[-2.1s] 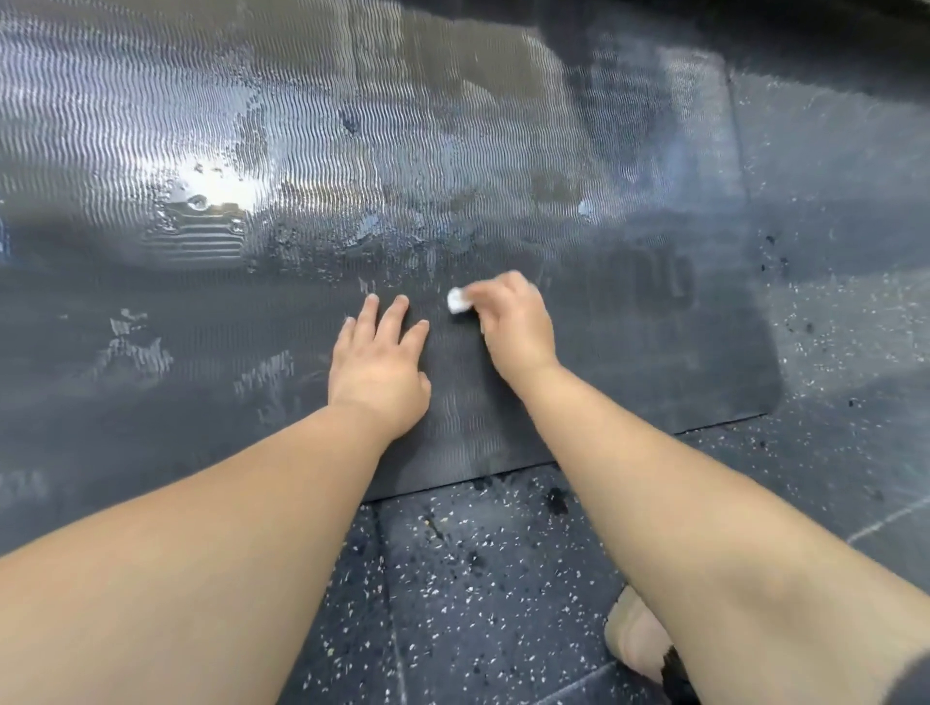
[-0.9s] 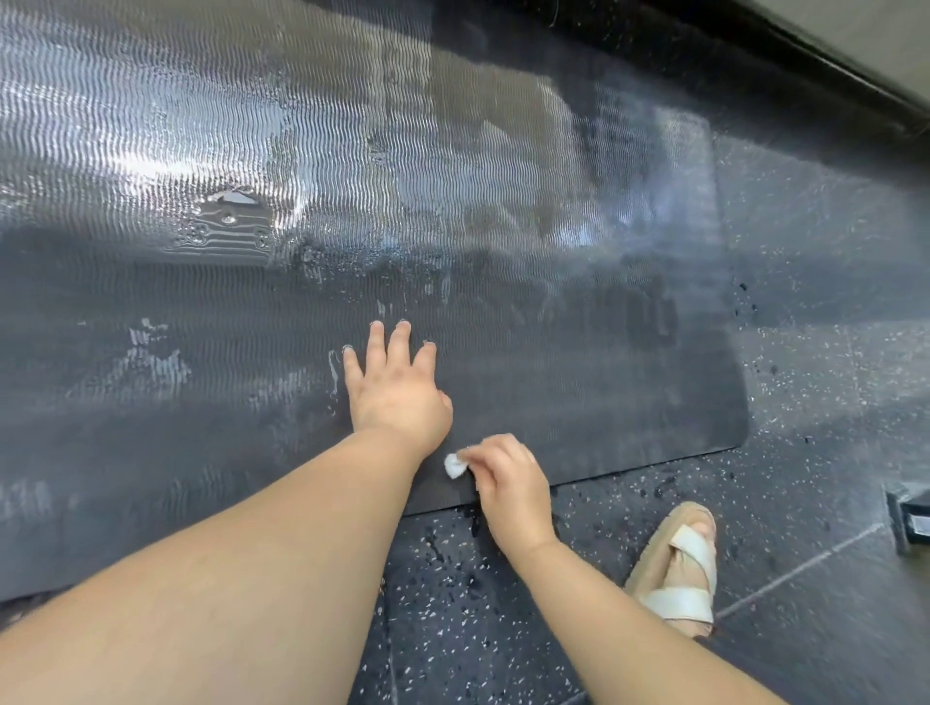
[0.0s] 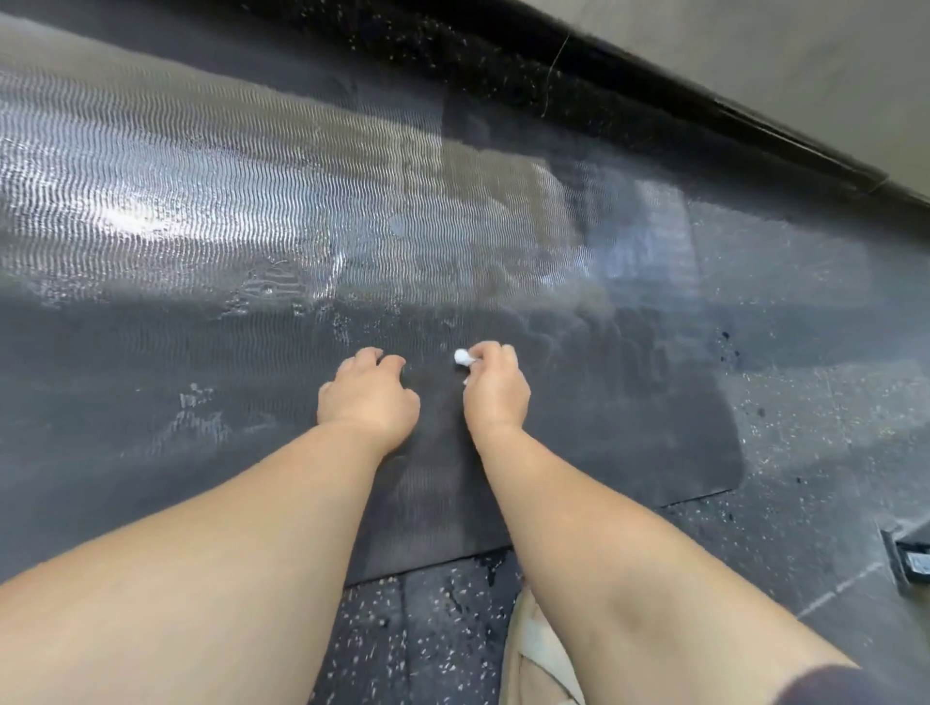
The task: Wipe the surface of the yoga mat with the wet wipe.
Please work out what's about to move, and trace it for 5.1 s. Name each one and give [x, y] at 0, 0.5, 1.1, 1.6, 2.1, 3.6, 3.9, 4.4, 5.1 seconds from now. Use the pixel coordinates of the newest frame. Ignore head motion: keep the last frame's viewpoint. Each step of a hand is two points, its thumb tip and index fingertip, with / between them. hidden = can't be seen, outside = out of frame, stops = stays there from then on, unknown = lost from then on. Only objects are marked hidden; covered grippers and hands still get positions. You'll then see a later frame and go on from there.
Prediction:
crumpled white wet wipe: [462, 358] [455, 413] [459, 416] [455, 373] [439, 192] [424, 154] [426, 252] [418, 166] [449, 182]
left hand: [402, 380]/[399, 351] [428, 363]/[409, 325] [411, 365]/[392, 316] [405, 309]/[386, 267] [408, 297]/[379, 262] [397, 245]/[369, 221] stops
right hand: [482, 366]/[473, 353] [472, 402]/[460, 398] [472, 408]/[473, 412] [464, 379]/[460, 376] [446, 186]/[443, 189] [434, 154]/[427, 154] [437, 239]/[427, 242] [434, 169]/[424, 165] [464, 183]/[453, 178]

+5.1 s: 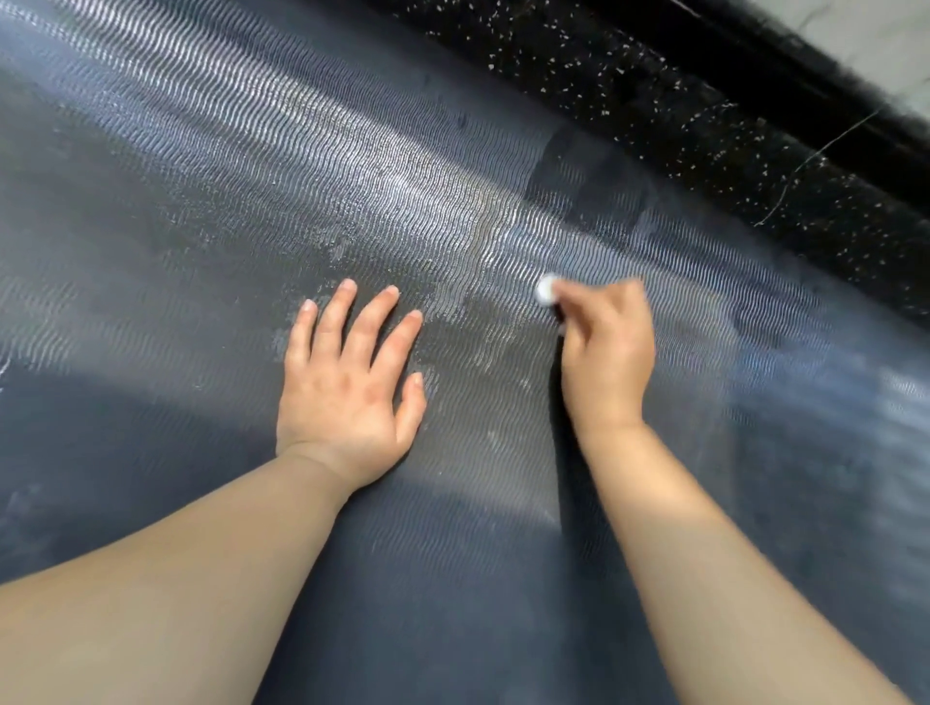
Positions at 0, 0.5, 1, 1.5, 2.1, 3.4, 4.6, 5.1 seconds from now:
crumpled white wet wipe: [546, 289] [647, 171] [581, 256] [483, 297] [456, 300] [419, 508] [482, 480] outside
left hand: [414, 367]/[400, 312] [412, 367]/[400, 310] [412, 367]/[400, 314] [411, 368]/[401, 313] [411, 370]/[401, 315] [406, 370]/[403, 314] [279, 674]/[299, 596] [281, 671]/[301, 590]
right hand: [568, 300]/[555, 286] [668, 177]/[652, 165] [595, 253]/[580, 246] [504, 310]/[491, 294] [479, 313]/[465, 295] [458, 516]/[429, 503] [506, 496]/[491, 473] outside

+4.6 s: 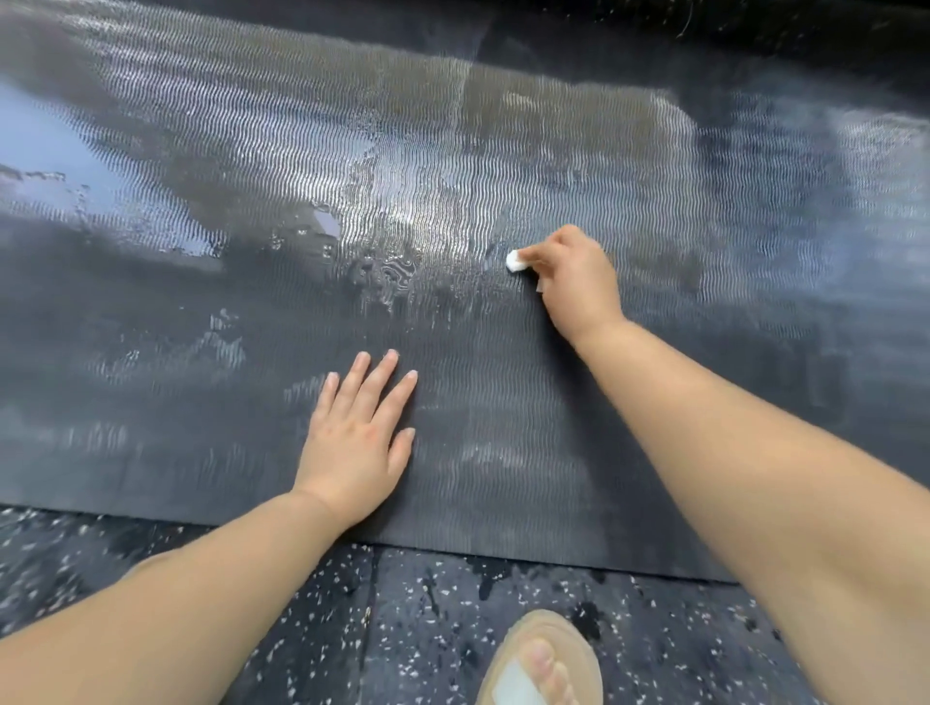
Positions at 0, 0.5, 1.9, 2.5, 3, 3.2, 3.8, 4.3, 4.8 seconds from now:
crumpled white wet wipe: [516, 260] [506, 454] [473, 505] [427, 512] [432, 304] [386, 511] [413, 441] [467, 286] [410, 399]
left hand: [407, 425]/[407, 368] [409, 419]/[407, 358] [408, 420]/[405, 356] [389, 455]/[380, 412] [367, 458]/[357, 410] [361, 465]/[354, 426] [358, 455]/[356, 394] [365, 411]/[359, 370] [327, 377]/[313, 323]
right hand: [537, 262]/[522, 257] [542, 457]/[506, 452] [514, 490]/[476, 505] [462, 506]/[430, 517] [441, 311]/[432, 305] [412, 517]/[388, 521] [446, 450]/[419, 449] [471, 284]/[474, 285] [437, 408]/[417, 404]

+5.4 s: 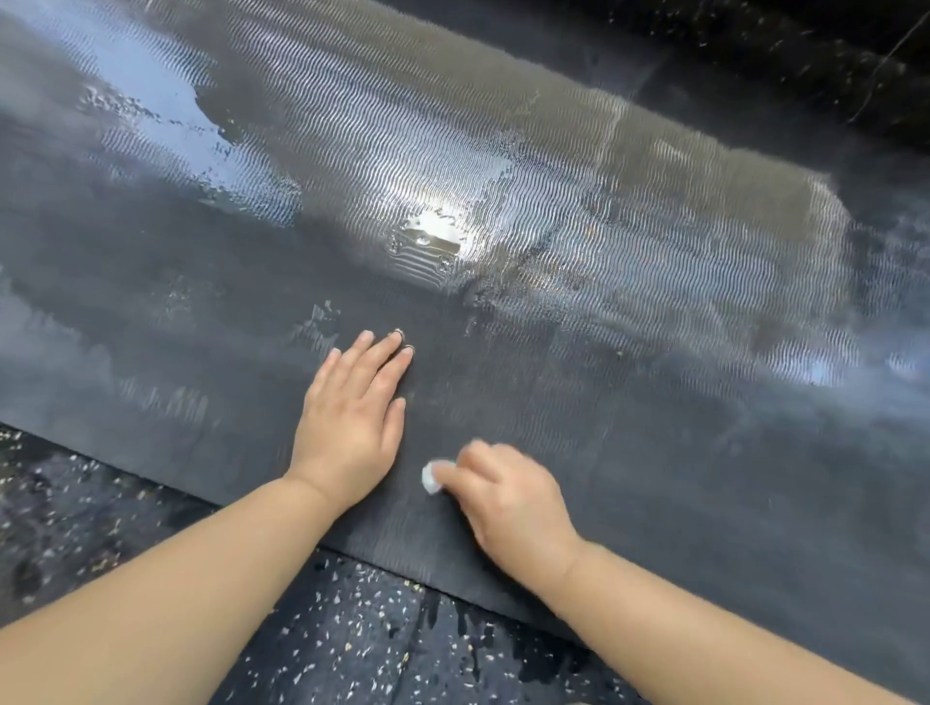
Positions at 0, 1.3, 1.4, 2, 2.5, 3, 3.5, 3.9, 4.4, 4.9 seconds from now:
crumpled white wet wipe: [434, 475] [460, 429] [424, 561] [492, 485] [519, 382] [530, 281] [467, 376] [560, 126] [508, 192] [523, 222]
left hand: [400, 396]/[401, 357] [361, 435]/[364, 387] [365, 431]/[371, 386] [406, 378]/[415, 332] [452, 261]/[467, 214] [467, 200]/[467, 151] [466, 201]/[465, 151] [465, 194]/[467, 146] [462, 194]/[459, 164] [463, 197]/[459, 165]
right hand: [457, 477]/[439, 482] [490, 440]/[462, 436] [454, 571]/[424, 576] [534, 515]/[495, 501] [556, 393]/[518, 376] [548, 296]/[529, 280] [491, 401]/[462, 360] [579, 130]/[569, 119] [527, 196]/[509, 186] [546, 232]/[526, 213]

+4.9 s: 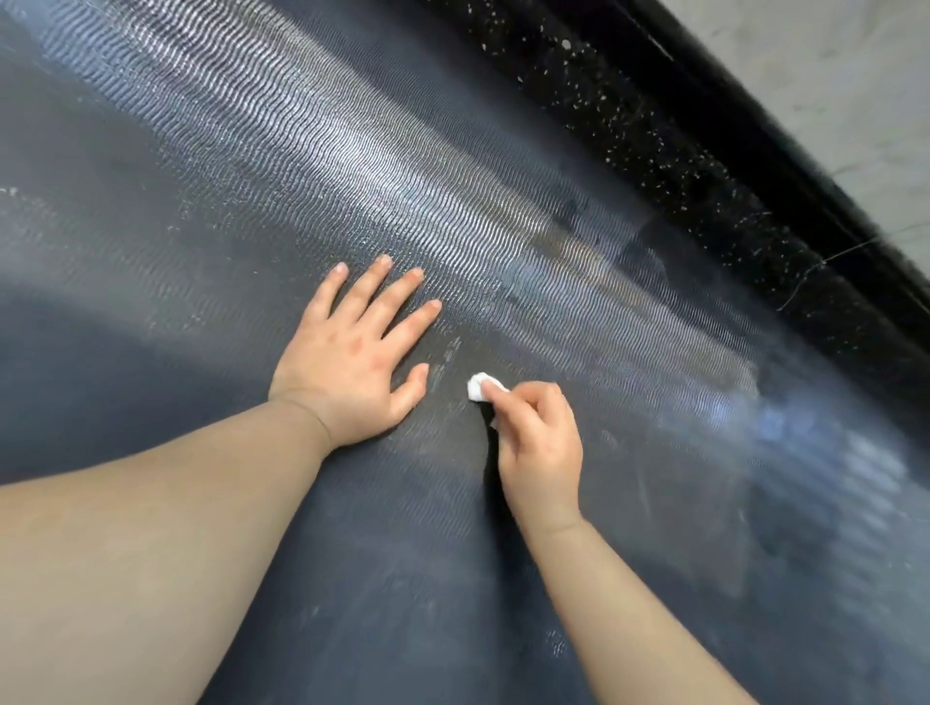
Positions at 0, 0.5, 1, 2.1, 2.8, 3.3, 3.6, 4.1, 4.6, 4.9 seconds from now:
crumpled white wet wipe: [482, 387] [611, 181] [595, 250] [489, 267] [458, 274] [519, 181] [453, 351] [437, 371] [472, 355] [304, 576]
left hand: [422, 361]/[420, 302] [421, 361]/[421, 302] [420, 360]/[420, 302] [421, 360]/[420, 302] [420, 361]/[419, 303] [420, 361]/[417, 305] [417, 358]/[416, 303] [412, 349]/[430, 290] [396, 386]/[428, 318] [356, 434]/[391, 366]
right hand: [505, 405]/[488, 379] [627, 192]/[630, 193] [611, 269]/[596, 245] [509, 289]/[493, 264] [478, 294]/[465, 270] [537, 193]/[523, 179] [485, 351]/[464, 335] [462, 391]/[446, 369] [486, 368]/[481, 352] [336, 612]/[308, 582]

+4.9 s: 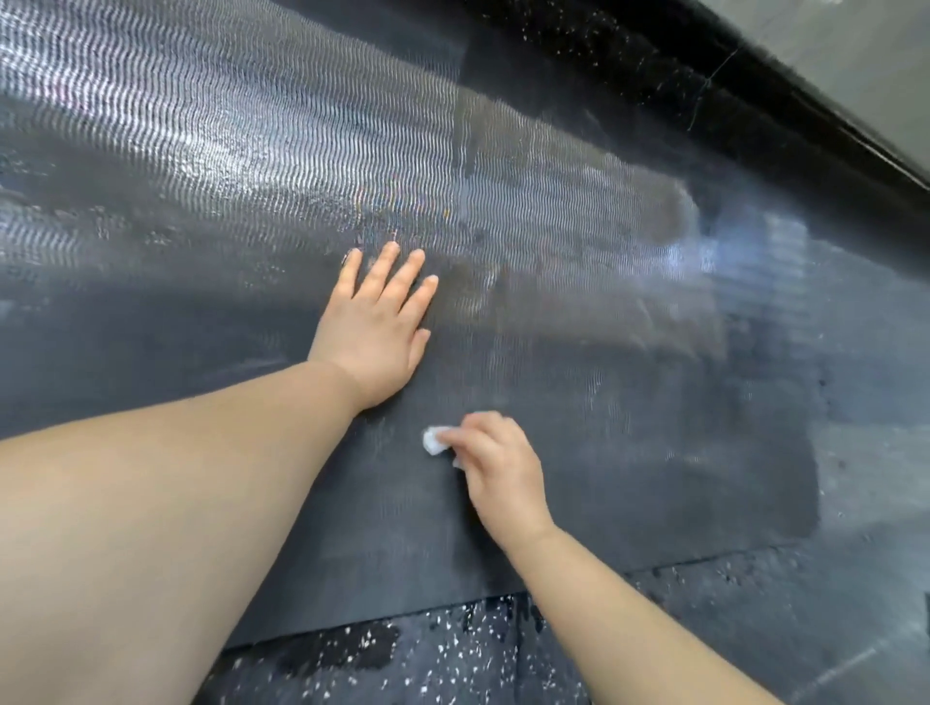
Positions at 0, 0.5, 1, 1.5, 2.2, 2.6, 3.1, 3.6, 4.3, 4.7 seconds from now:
crumpled white wet wipe: [436, 439] [466, 289] [463, 490] [462, 590] [389, 492] [420, 305] [363, 588] [337, 395] [311, 340] [385, 483]
left hand: [431, 322]/[432, 262] [422, 349]/[428, 288] [408, 399]/[416, 336] [410, 410]/[420, 343] [348, 395]/[361, 331] [337, 396]/[349, 328] [328, 388]/[340, 323] [289, 361]/[295, 310] [272, 343]/[281, 296] [359, 318]/[364, 267]
right hand: [470, 453]/[442, 440] [489, 301]/[470, 289] [493, 499]/[460, 493] [498, 600]/[466, 601] [429, 501]/[390, 496] [444, 324]/[419, 299] [416, 566]/[365, 582] [372, 418]/[340, 400] [351, 360]/[313, 341] [417, 482]/[378, 474]

